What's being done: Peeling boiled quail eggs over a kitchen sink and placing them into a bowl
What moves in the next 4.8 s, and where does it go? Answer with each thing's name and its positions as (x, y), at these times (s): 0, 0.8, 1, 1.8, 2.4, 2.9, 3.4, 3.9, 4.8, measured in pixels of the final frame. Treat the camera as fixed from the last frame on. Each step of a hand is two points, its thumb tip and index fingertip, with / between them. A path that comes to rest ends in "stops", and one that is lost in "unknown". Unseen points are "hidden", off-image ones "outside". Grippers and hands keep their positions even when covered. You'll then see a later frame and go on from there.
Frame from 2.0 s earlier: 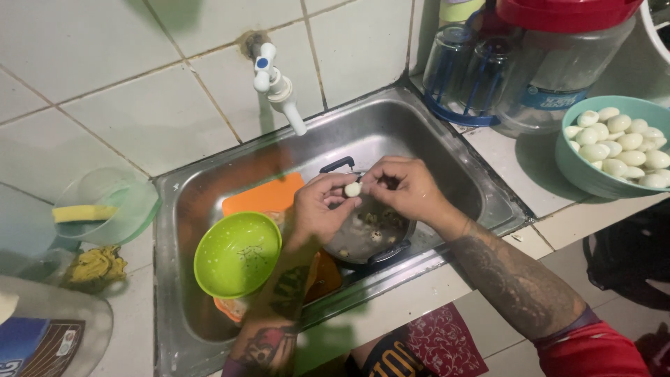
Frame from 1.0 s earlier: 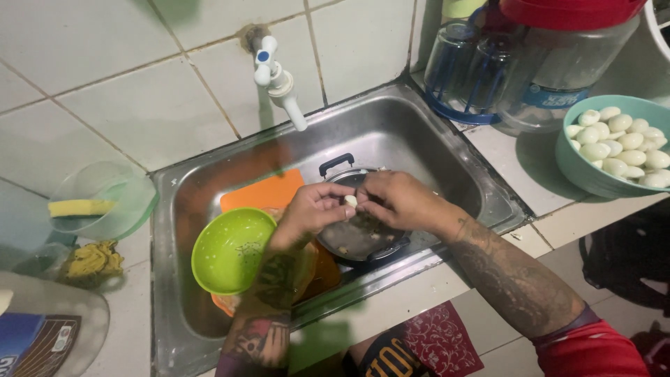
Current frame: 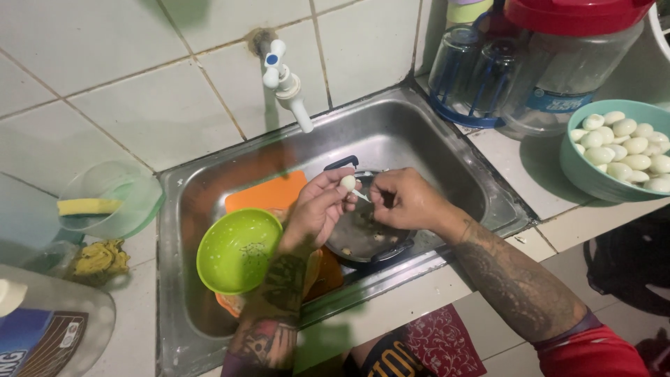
white peeled quail egg: (348, 183) (347, 185) (354, 188) (354, 190) (357, 193) (357, 194) hidden hidden (359, 191)
left hand: (346, 190)/(351, 172) (339, 186)/(343, 173) (346, 188)/(351, 174) (356, 197)/(349, 183) (354, 195)/(353, 180) (349, 195)/(346, 170) (357, 208)/(356, 187) (358, 213)/(360, 195) (349, 196)/(346, 181)
right hand: (369, 206)/(379, 205) (368, 189)/(363, 173) (357, 195)/(353, 183) (360, 190)/(362, 190) (366, 186)/(372, 190) (356, 206)/(348, 176) (369, 216)/(378, 213) (366, 210)/(368, 204) (351, 204)/(349, 189)

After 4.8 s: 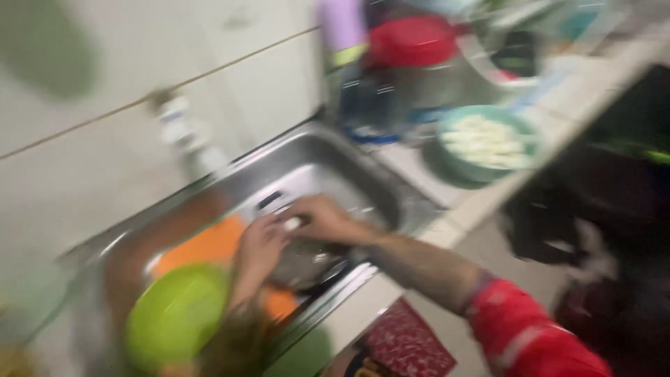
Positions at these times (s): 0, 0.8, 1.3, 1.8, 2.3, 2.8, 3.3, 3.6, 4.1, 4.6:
white peeled quail egg: (292, 223) (281, 217) (280, 217) (278, 217) (280, 219) (273, 223) (272, 220) stops
left hand: (284, 230)/(279, 216) (279, 222)/(275, 213) (276, 220)/(275, 212) (274, 221)/(275, 212) (274, 222)/(275, 213) (267, 220)/(272, 215) (264, 219)/(269, 214) stops
right hand: (287, 236)/(281, 223) (280, 227)/(276, 209) (280, 227)/(285, 216) (275, 228)/(280, 221) (276, 230)/(288, 220) (274, 227)/(273, 223) (280, 223)/(277, 221) (278, 223)/(274, 220) (279, 216)/(279, 215) (286, 212)/(290, 215)

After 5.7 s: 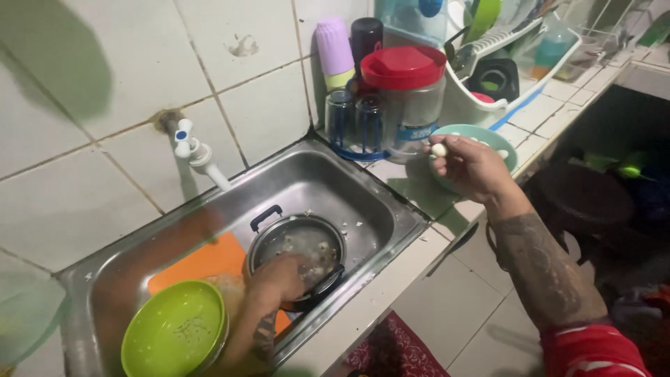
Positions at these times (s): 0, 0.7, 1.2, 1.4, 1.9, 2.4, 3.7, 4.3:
white peeled quail egg: (439, 151) (343, 231) hidden hidden hidden hidden hidden hidden
left hand: (302, 287)/(308, 268) (311, 284)/(304, 279) (301, 279)/(293, 277) (296, 270)/(289, 270) (305, 273)/(297, 267) (307, 278)/(297, 275) stops
right hand: (444, 140)/(432, 138) (339, 239)/(328, 227) (315, 279)/(309, 268) (305, 253)/(306, 247) (352, 231)/(336, 213) (373, 309)/(361, 250) (417, 270)/(404, 268) (400, 274)/(385, 269)

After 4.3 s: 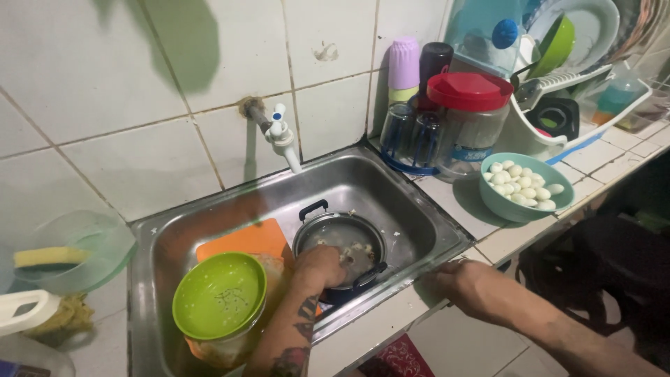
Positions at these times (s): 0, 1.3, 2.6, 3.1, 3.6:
speckled quail egg: hidden (378, 233) (326, 226) (326, 219) (328, 219)
left hand: (346, 271)/(339, 272) (353, 237)/(353, 221) (320, 226)/(323, 220) (328, 229)/(317, 219) (327, 229)/(317, 221)
right hand: (440, 286)/(424, 279) (376, 241)/(372, 225) (334, 221)/(337, 222) (335, 214)/(338, 215) (337, 214)/(340, 216)

